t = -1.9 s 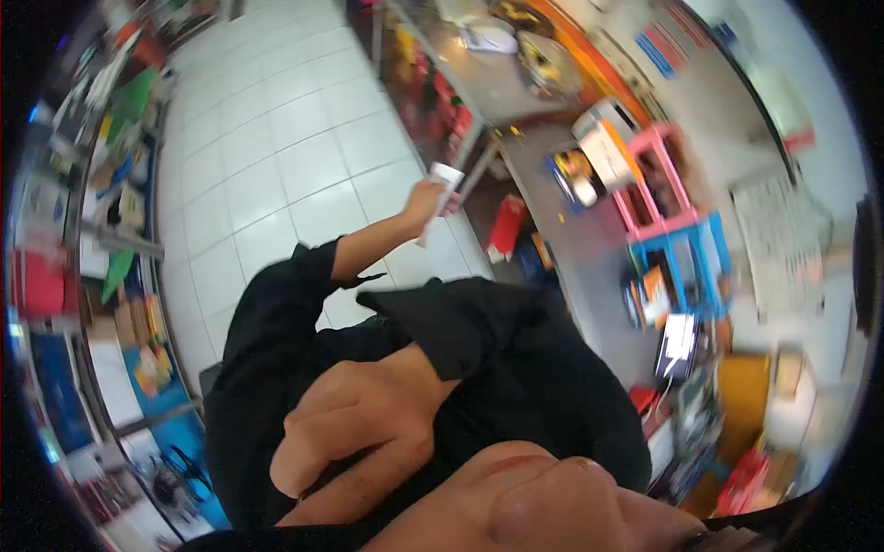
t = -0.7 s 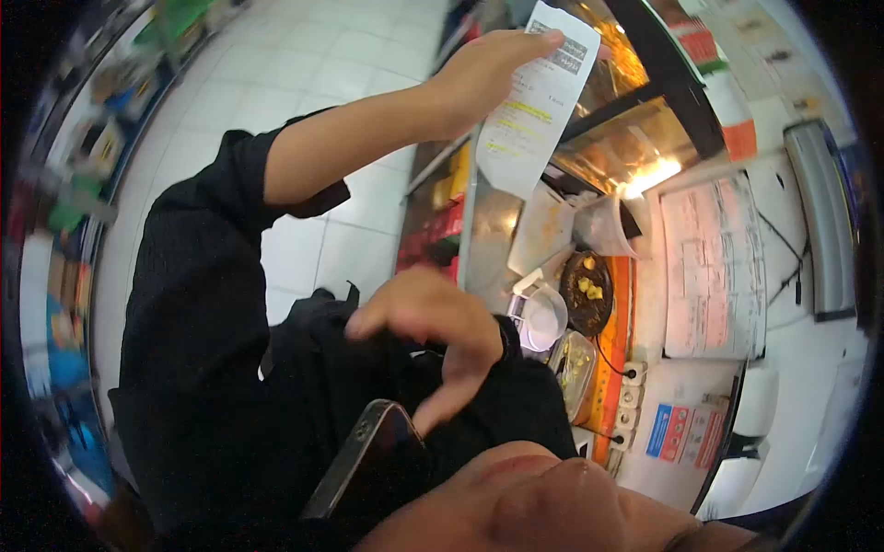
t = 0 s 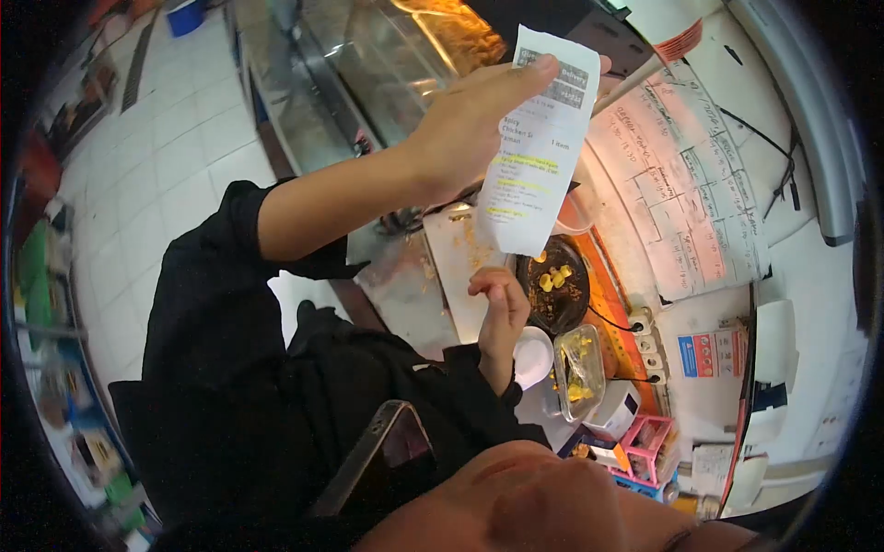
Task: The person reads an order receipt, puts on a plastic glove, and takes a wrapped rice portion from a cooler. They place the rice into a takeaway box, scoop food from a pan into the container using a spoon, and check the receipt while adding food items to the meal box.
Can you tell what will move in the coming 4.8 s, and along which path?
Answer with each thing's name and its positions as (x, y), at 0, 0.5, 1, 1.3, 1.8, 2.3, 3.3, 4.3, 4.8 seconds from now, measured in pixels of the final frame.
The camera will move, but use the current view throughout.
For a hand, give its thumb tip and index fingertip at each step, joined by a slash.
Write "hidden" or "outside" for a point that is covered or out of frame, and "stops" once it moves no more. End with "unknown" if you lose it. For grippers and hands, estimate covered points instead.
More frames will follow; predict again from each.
white order receipt with yellow highlights: (539, 142) (480, 18) (469, 3) (466, 5) (464, 6) outside hidden hidden hidden
black smartphone: (376, 462) (376, 462) (376, 462) (376, 462) (376, 462) (376, 462) (376, 462) (631, 533) (570, 546)
left hand: (542, 64)/(573, 102) outside outside outside outside outside (746, 411)/(770, 384) (707, 531)/(711, 527) (720, 508)/(725, 498)
right hand: (492, 284)/(483, 274) (439, 75)/(448, 71) (439, 51)/(448, 51) (435, 53)/(444, 55) (442, 50)/(456, 52) (458, 107)/(466, 108) (459, 524)/(440, 508) outside outside

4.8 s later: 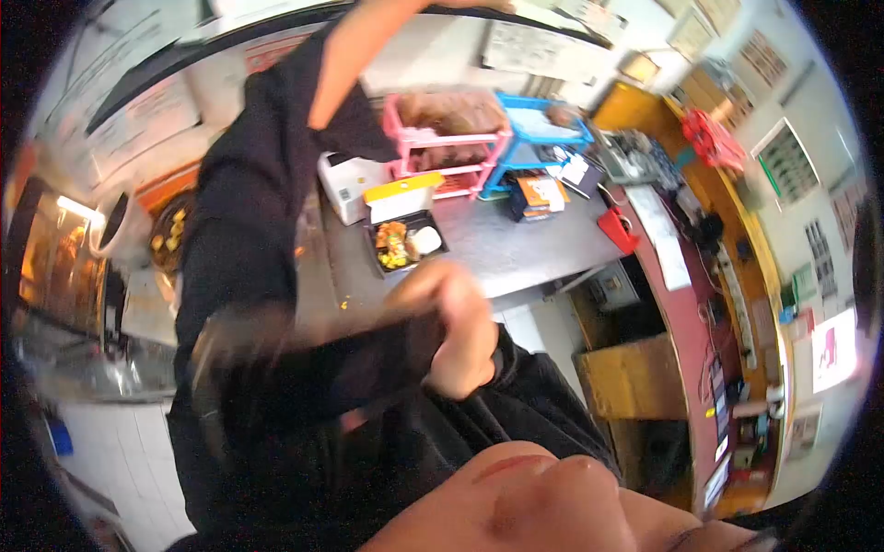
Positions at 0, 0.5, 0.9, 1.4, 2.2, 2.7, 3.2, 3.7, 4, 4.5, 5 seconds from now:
black smartphone: (325, 375) (401, 451) (453, 492) (453, 492) (453, 492) outside (168, 398) outside outside (505, 424) (505, 424)
red and white paper takeaway box: hidden hidden outside outside (241, 350) (188, 388) (188, 388) (188, 388) (188, 388) (224, 363) (267, 313)

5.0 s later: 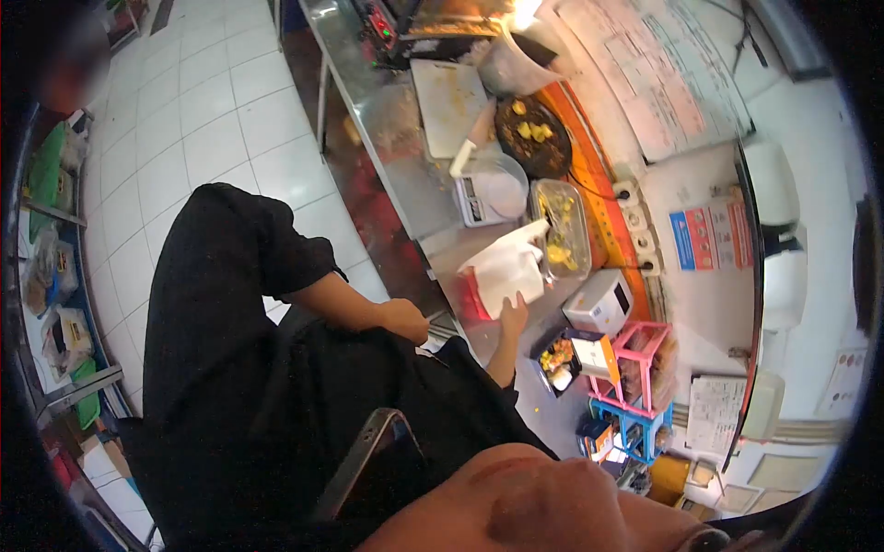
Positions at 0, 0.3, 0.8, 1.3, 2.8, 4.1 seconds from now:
left hand: (410, 343)/(407, 339) (329, 276)/(328, 271) (316, 157)/(324, 154) (344, 95)/(350, 96) outside (207, 21)/(196, 22)
right hand: (505, 299)/(519, 291) (533, 251)/(546, 249) (503, 132)/(511, 133) (440, 0)/outside outside (163, 21)/(172, 14)

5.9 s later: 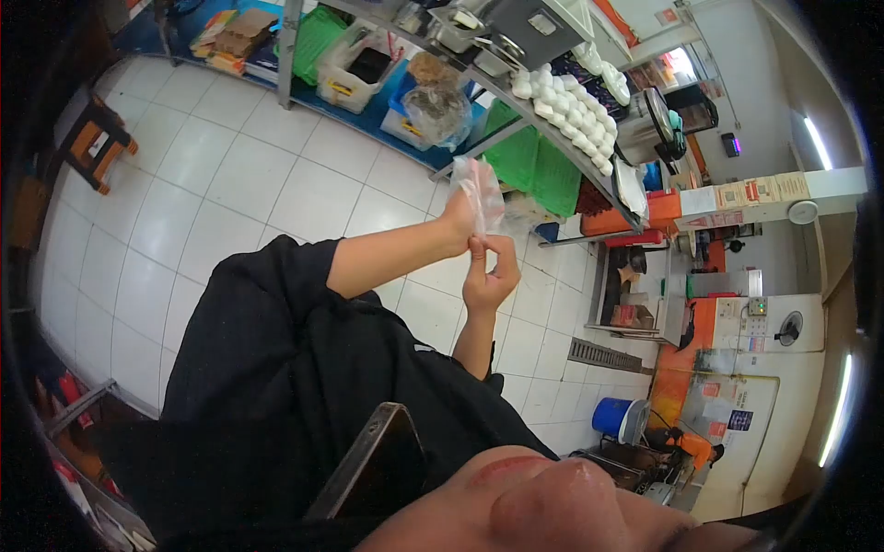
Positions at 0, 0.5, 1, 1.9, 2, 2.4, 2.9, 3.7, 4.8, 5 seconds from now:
wrapped white rice portion: hidden hidden hidden hidden hidden hidden hidden hidden (236, 119) (165, 171)
left hand: (480, 163)/(494, 173) (514, 77)/(511, 78) (504, 17)/(503, 23) (495, 25)/(497, 29) (497, 22)/(500, 26) (493, 11)/(498, 18) (492, 12)/(497, 19) (504, 22)/(511, 30) (249, 247)/(263, 237) (167, 325)/(179, 316)
right hand: (479, 236)/(483, 240) (505, 118)/(511, 115) (510, 28)/(514, 27) outside outside (508, 27)/(503, 25) (516, 26)/(510, 22) (538, 9)/(531, 0) (208, 82)/(209, 131) (124, 168)/(142, 200)

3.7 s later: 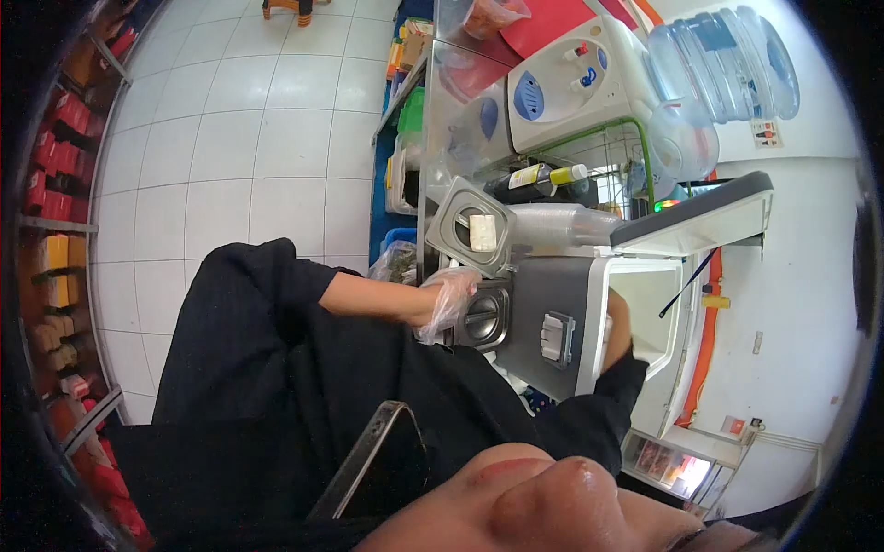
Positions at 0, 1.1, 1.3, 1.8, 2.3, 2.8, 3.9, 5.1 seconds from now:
wrapped white rice portion: hidden (189, 57) (173, 46) hidden hidden hidden hidden hidden
left hand: (479, 276)/(469, 294) (79, 153)/(82, 159) (57, 126)/(59, 131) unknown
right hand: (585, 316)/(597, 299) (121, 46)/(107, 75) (111, 39)/(97, 67) unknown

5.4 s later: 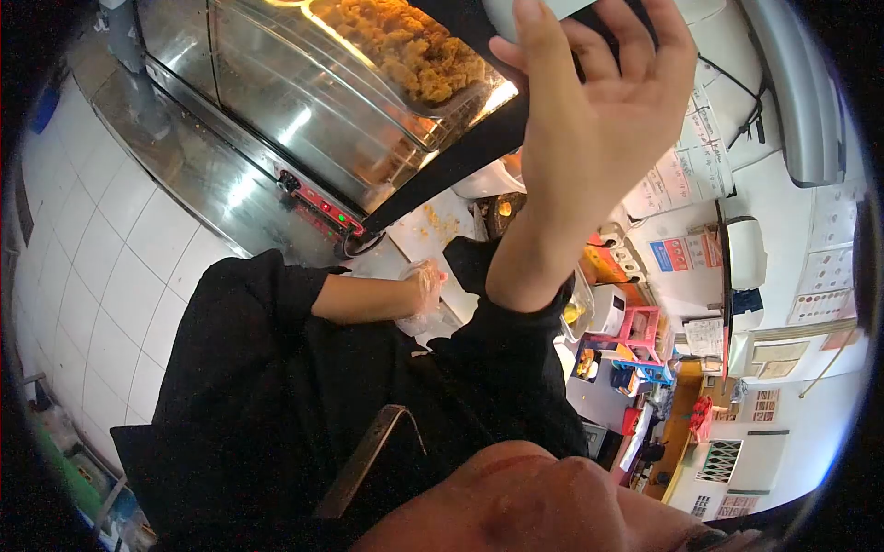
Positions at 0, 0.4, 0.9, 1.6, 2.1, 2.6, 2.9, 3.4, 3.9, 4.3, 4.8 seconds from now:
white order receipt with yellow highlights: (532, 11) (538, 149) (613, 311) (638, 418) (619, 391) (599, 407) (589, 418) (593, 430) (618, 405) (629, 397) (631, 382)
left hand: (431, 267)/(435, 281) (434, 294)/(436, 305) (470, 347)/(472, 357) (535, 348)/(534, 359) (503, 237)/(498, 238) (512, 220)/(512, 209) (505, 225)/(504, 215) (589, 288)/(599, 273) (608, 360)/(615, 344) (588, 354)/(595, 338) (570, 356)/(577, 337)
right hand: outside (522, 217)/(584, 120) (600, 365)/(644, 309) (628, 443)/(660, 419) (611, 405)/(634, 389) (596, 412)/(609, 406) (591, 424)/(594, 420) (600, 431)/(602, 424) (619, 417)/(631, 401) (629, 413)/(644, 391) (630, 399)/(647, 374)

